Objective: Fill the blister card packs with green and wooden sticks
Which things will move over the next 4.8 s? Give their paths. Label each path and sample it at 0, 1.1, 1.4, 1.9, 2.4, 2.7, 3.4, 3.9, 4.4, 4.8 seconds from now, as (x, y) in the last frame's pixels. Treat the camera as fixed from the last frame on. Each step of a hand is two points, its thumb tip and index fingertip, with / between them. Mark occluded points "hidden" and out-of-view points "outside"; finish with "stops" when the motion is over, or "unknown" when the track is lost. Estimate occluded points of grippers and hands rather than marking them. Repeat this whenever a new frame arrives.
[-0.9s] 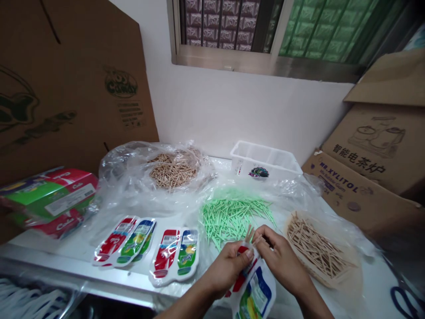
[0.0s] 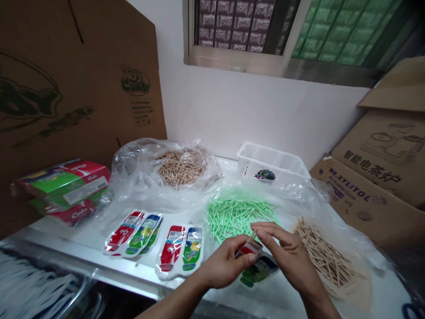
red and green printed pack: (256, 261) (139, 240) (127, 231) stops
red and green printed pack: (181, 249) (181, 249) (181, 249) (181, 249) (179, 248) (200, 247) (251, 206) (250, 180) (244, 182) (242, 181)
left hand: (261, 257)/(261, 258) (140, 215)/(142, 202) (172, 235)/(164, 228) (168, 236)/(173, 227) (162, 235)/(170, 220) (204, 240)/(206, 231) (260, 199)/(254, 199) (254, 174)/(253, 174) (249, 176)/(245, 178) (242, 179)/(241, 184)
right hand: (260, 235)/(253, 235) (146, 234)/(147, 236) (191, 228)/(188, 232) (209, 236)/(208, 243) (198, 236)/(197, 226) (217, 240)/(213, 239) (276, 210)/(276, 211) (255, 214)/(256, 208) unknown

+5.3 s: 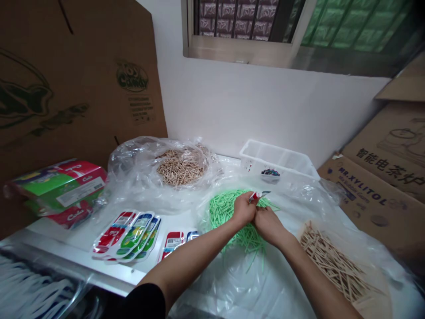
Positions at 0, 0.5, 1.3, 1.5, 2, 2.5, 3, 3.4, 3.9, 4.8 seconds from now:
red and green printed pack: (258, 196) (245, 191) (245, 192) (246, 195) (243, 223) (240, 229) (244, 242) (243, 248) (245, 258) (246, 264)
small bunch of green sticks: (258, 209) (253, 208) (259, 214) (260, 211) (262, 219) (264, 228) (260, 240) (261, 249) (258, 240) (251, 244)
left hand: (258, 197)/(258, 202) (243, 188)/(245, 196) (244, 189)/(247, 194) (246, 192)/(249, 199) (248, 212)/(246, 217) (248, 231)/(242, 234) (239, 242)/(248, 237) (240, 247)/(248, 245) (252, 254)/(248, 266) (252, 253)/(248, 263)
right hand: (252, 218)/(251, 220) (255, 202)/(245, 197) (263, 201)/(255, 205) (256, 207)/(249, 208) (259, 224)/(260, 229) (265, 237)/(267, 243) (265, 253)/(267, 256) (266, 261)/(270, 269) (259, 254)/(255, 243) (258, 241)/(258, 251)

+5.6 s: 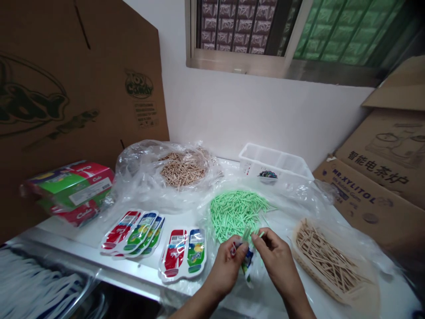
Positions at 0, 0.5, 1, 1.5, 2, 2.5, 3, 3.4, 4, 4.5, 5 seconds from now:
red and green printed pack: (245, 256) (244, 262) (245, 264) (247, 264) (245, 252) (238, 242) (248, 240) (249, 239) (253, 235) (280, 206) (303, 203)
small bunch of wooden sticks: hidden hidden hidden hidden hidden hidden hidden hidden (339, 240) (336, 238) (358, 233)
left hand: (249, 244)/(247, 253) (248, 245)/(248, 254) (249, 248)/(246, 258) (249, 250)/(247, 262) (258, 257)/(257, 243) (241, 236)/(237, 243) (254, 235)/(248, 243) (257, 236)/(252, 239) (258, 230)/(256, 234) (283, 204)/(284, 206) (305, 202)/(307, 205)
right hand: (253, 236)/(256, 246) (249, 237)/(248, 239) (252, 237)/(250, 233) (255, 238)/(250, 230) (255, 240)/(246, 225) (329, 251)/(324, 249) (333, 251)/(332, 251) (346, 260)/(333, 249) (340, 244)/(338, 247) (337, 243)/(332, 241) (356, 226)/(349, 230)

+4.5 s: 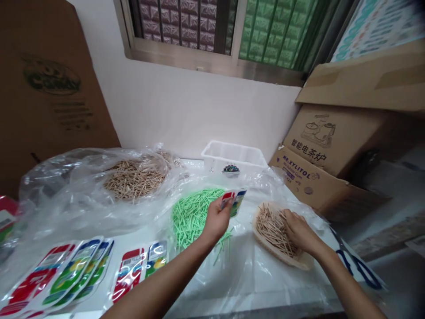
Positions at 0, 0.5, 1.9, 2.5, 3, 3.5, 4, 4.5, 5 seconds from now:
red and green printed pack: (233, 202) (254, 194) (229, 216) (213, 240) (208, 241) (207, 250) (206, 291) (206, 290) (210, 297)
small bunch of wooden sticks: (284, 217) (293, 210) (235, 232) (224, 233) (219, 230) (218, 235) (206, 238) (203, 236) (208, 240)
left hand: (235, 199)/(238, 201) (254, 193)/(258, 195) (227, 212)/(235, 218) (218, 241)/(221, 242) (212, 242)/(212, 249) (209, 255)/(219, 245) (213, 252)/(214, 260) (205, 248)/(210, 254) (210, 254)/(216, 258)
right hand: (285, 221)/(282, 221) (290, 205)/(287, 209) (242, 236)/(240, 239) (230, 247)/(224, 240) (224, 242)/(220, 245) (227, 254)/(213, 232) (205, 235)/(201, 232) (210, 241)/(212, 252) (212, 243)/(211, 246)

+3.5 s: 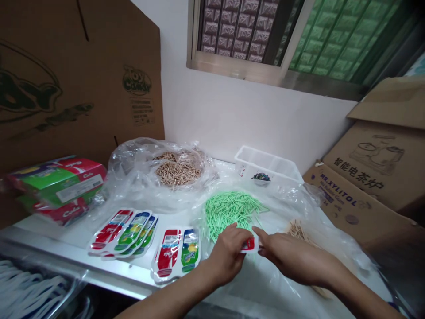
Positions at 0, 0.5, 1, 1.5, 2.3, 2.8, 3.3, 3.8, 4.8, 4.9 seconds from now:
red and green printed pack: (248, 244) (248, 280) (246, 279) (251, 286) (254, 290) (253, 290) (253, 288) (233, 244) (129, 239) (122, 242)
small bunch of wooden sticks: (256, 234) (246, 233) (242, 230) (247, 235) (248, 237) (249, 237) (249, 236) hidden hidden hidden
left hand: (248, 250)/(257, 243) (253, 247)/(251, 255) (244, 242)/(246, 249) (250, 248)/(252, 254) (253, 250)/(254, 259) (254, 253)/(256, 262) (254, 252)/(257, 262) (233, 251)/(233, 227) (128, 223)/(124, 202) (140, 227)/(137, 215)
right hand: (265, 253)/(250, 229) (248, 230)/(240, 226) (250, 237)/(249, 247) (252, 238)/(249, 242) (254, 239)/(250, 237) (252, 240)/(247, 243) (253, 239)/(249, 237) (253, 246)/(243, 237) (140, 225)/(145, 217) (153, 220)/(156, 215)

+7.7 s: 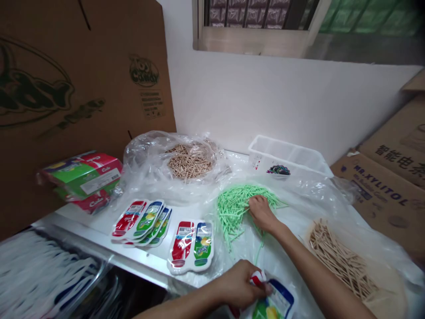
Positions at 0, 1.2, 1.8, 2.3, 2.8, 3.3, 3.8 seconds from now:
red and green printed pack: (267, 299) (249, 191) (254, 190) (248, 195) (253, 193) (249, 199) (243, 203)
small bunch of green sticks: hidden (260, 203) (264, 212) (259, 212) (268, 210) (265, 217) (277, 218)
left hand: (273, 291)/(265, 298) (246, 190)/(251, 194) (253, 192)/(256, 199) (246, 193)/(251, 205) (249, 193)/(252, 200) (248, 198)/(251, 203) (246, 201)/(245, 211)
right hand: (250, 207)/(248, 207) (264, 195)/(260, 202) (263, 196)/(260, 203) (262, 203)/(255, 207) (262, 220)/(255, 219) (259, 214)/(253, 212) (283, 222)/(281, 222)

